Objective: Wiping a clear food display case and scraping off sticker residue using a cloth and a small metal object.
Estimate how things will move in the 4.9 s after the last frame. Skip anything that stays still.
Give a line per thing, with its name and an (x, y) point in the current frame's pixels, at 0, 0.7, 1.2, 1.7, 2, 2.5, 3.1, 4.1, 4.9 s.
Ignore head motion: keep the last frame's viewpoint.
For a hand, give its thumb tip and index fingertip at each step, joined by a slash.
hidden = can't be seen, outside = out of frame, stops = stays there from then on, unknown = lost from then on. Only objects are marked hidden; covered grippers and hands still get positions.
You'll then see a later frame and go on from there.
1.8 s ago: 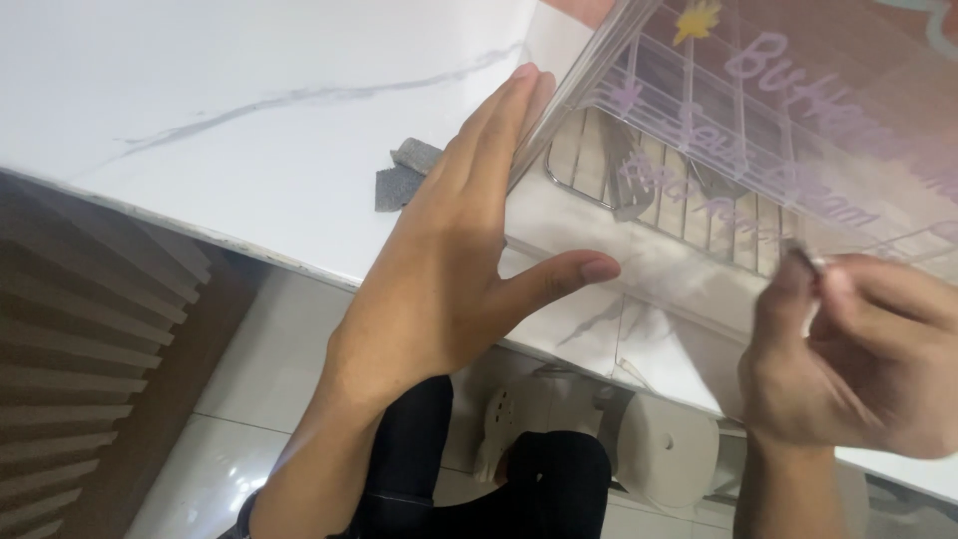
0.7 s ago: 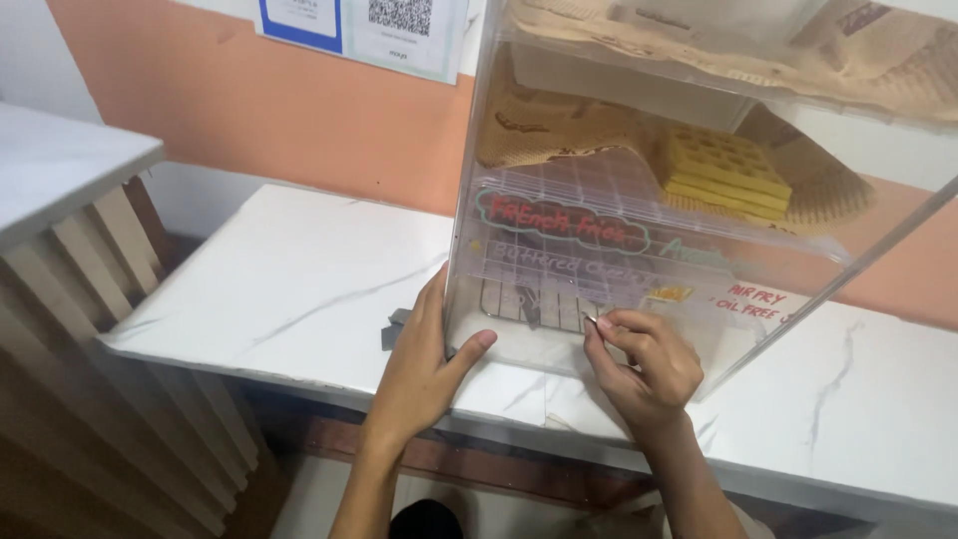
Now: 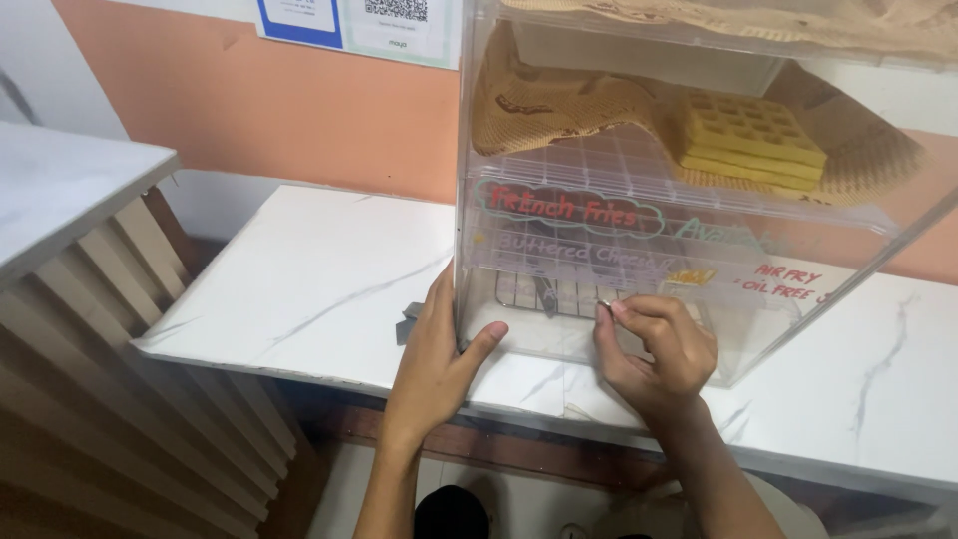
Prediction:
small metal coin: (605, 304) (610, 302) (607, 296) (598, 305) (601, 306) (596, 324) (591, 299) (605, 291) (637, 300)
right hand: (602, 305)/(624, 314) (604, 304)/(622, 308) (605, 299)/(621, 300) (601, 303)/(614, 310) (596, 308)/(614, 316) (593, 324)/(609, 325) (599, 302)/(603, 312) (604, 293)/(616, 289) (632, 297)/(630, 286)

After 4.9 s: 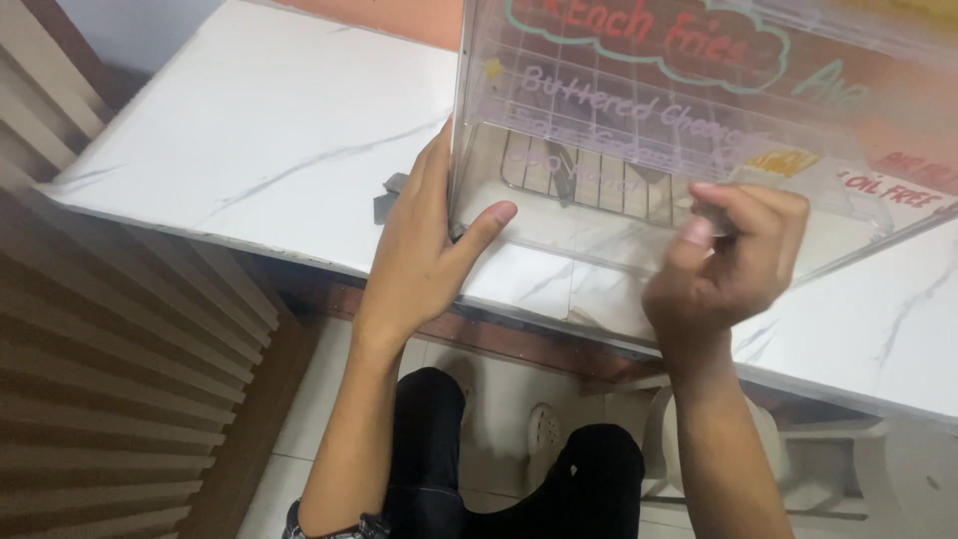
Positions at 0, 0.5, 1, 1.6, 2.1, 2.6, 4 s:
small metal coin: (704, 214) (624, 196) (658, 179) (658, 183) (568, 172) (640, 185) hidden
left hand: (517, 209)/(464, 108) (511, 203)/(457, 106) (505, 206)/(445, 109) (499, 214)/(437, 114) (506, 213)/(446, 114) (507, 211)/(444, 111) (499, 215)/(446, 129)
right hand: (696, 209)/(701, 193) (634, 192)/(644, 203) (662, 198)/(677, 202) (652, 185)/(655, 211) (582, 173)/(585, 202) (649, 194)/(650, 215) (727, 278)/(659, 291)

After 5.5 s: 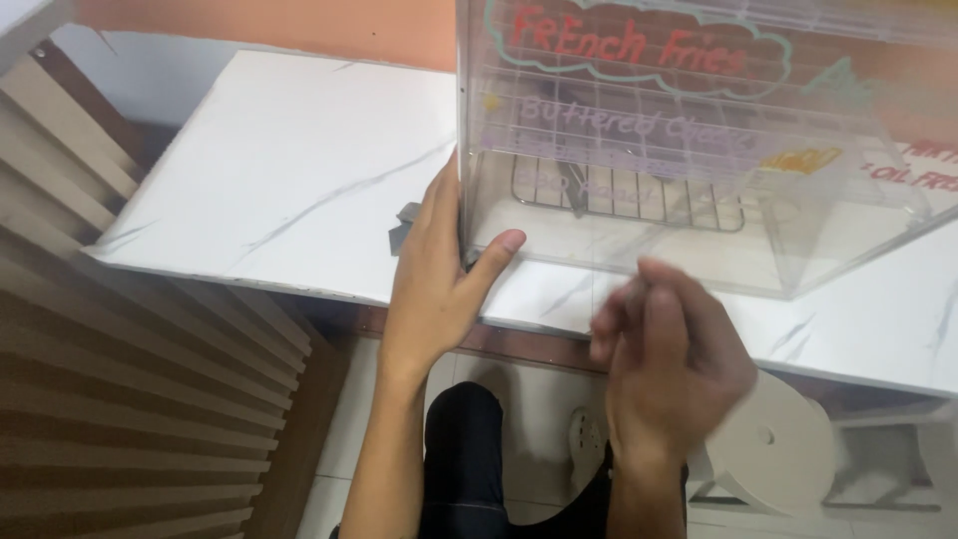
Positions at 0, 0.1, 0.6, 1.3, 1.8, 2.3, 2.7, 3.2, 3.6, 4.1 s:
small metal coin: hidden hidden hidden hidden (673, 227) (668, 198) (647, 194) (654, 192) (650, 187) (667, 176)
left hand: (525, 234)/(463, 150) (524, 235)/(464, 149) (526, 234)/(474, 158) (528, 236)/(471, 157) (527, 238)/(467, 152) (531, 249)/(458, 150) (539, 254)/(453, 150) (531, 255)/(449, 150) (533, 249)/(446, 144) (532, 251)/(442, 152)
right hand: (664, 292)/(652, 269) (676, 362)/(663, 325) (629, 346)/(670, 309) (676, 315)/(687, 303) (657, 236)/(697, 209) (668, 197)/(689, 210) (646, 194)/(668, 210) (661, 190)/(673, 210) (653, 202)/(663, 214) (667, 180)/(689, 193)

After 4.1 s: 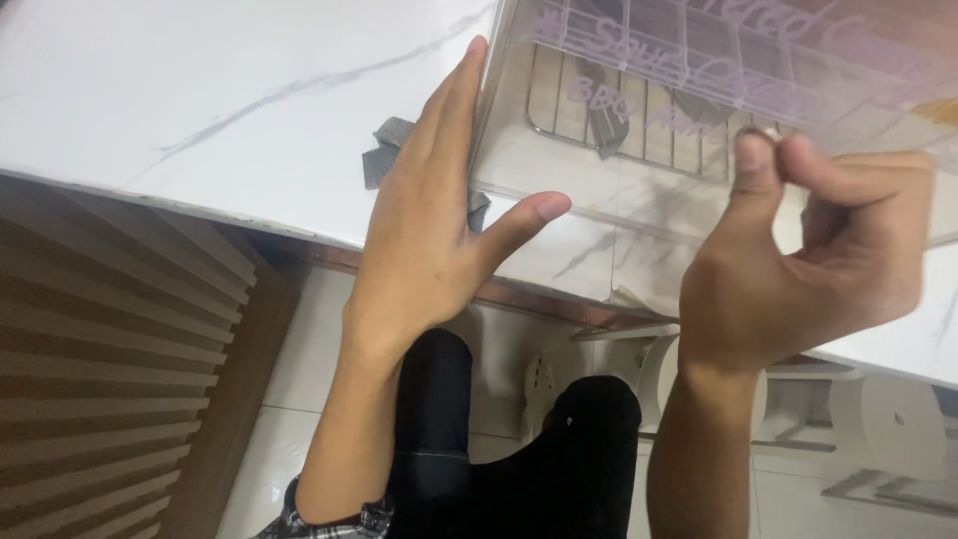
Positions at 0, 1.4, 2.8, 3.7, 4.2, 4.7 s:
small metal coin: (760, 136) outside outside outside outside outside
left hand: (574, 213)/(465, 55) (536, 188)/(477, 72) (544, 186)/(475, 71) (547, 197)/(476, 81) stops
right hand: (755, 141)/(789, 163) outside outside (933, 166)/outside outside outside

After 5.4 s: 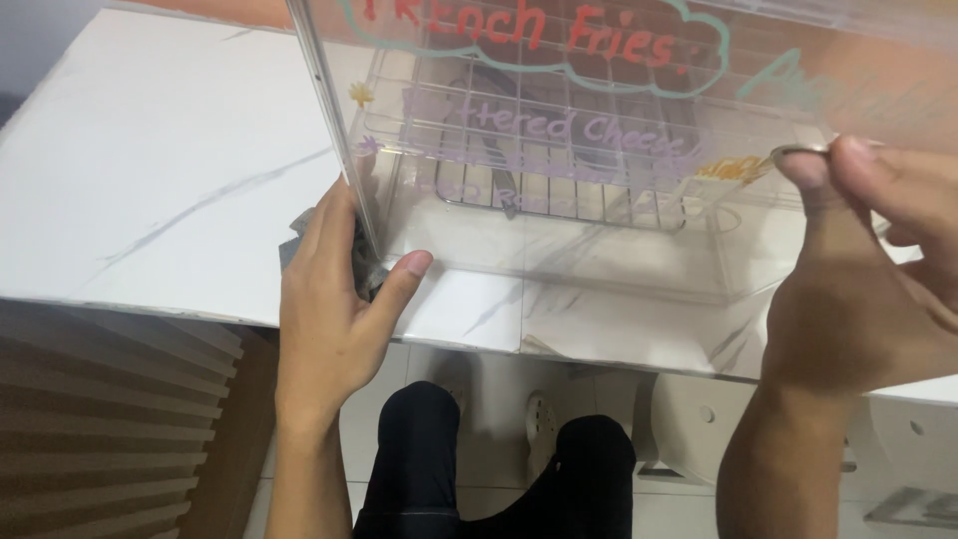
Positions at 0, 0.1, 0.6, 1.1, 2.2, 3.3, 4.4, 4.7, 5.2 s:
small metal coin: (801, 151) (786, 157) (813, 135) (780, 150) (726, 190) (693, 212) (693, 219) (715, 202) (732, 179)
left hand: (433, 254)/(368, 159) (435, 250)/(369, 157) (462, 272)/(372, 153) (460, 286)/(370, 154) (463, 279)/(360, 148) (462, 269)/(366, 144) (453, 269)/(358, 143) stops
right hand: (796, 192)/(836, 171) (790, 201)/(818, 178) (818, 176)/(849, 159) (790, 180)/(821, 178) (723, 194)/(747, 210) (697, 211)/(716, 237) (690, 211)/(725, 247) (714, 192)/(750, 230) (729, 171)/(778, 211)

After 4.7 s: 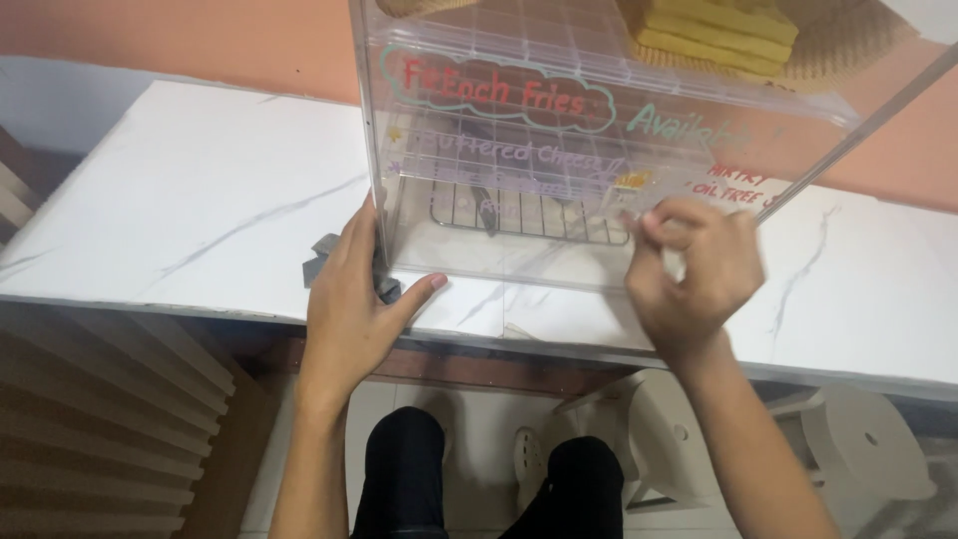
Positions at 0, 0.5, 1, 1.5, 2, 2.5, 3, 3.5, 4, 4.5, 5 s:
small metal coin: (635, 219) (641, 201) (647, 205) (640, 209) (644, 194) (646, 196) (643, 191) (634, 195) (617, 209) (665, 183) (609, 214)
right hand: (635, 213)/(658, 236) (641, 196)/(672, 219) (654, 204)/(669, 222) (649, 206)/(665, 223) (657, 189)/(674, 217) (651, 194)/(677, 215) (659, 189)/(675, 210) (643, 190)/(665, 219) (631, 210)/(646, 230) (666, 187)/(684, 212) (609, 213)/(639, 235)

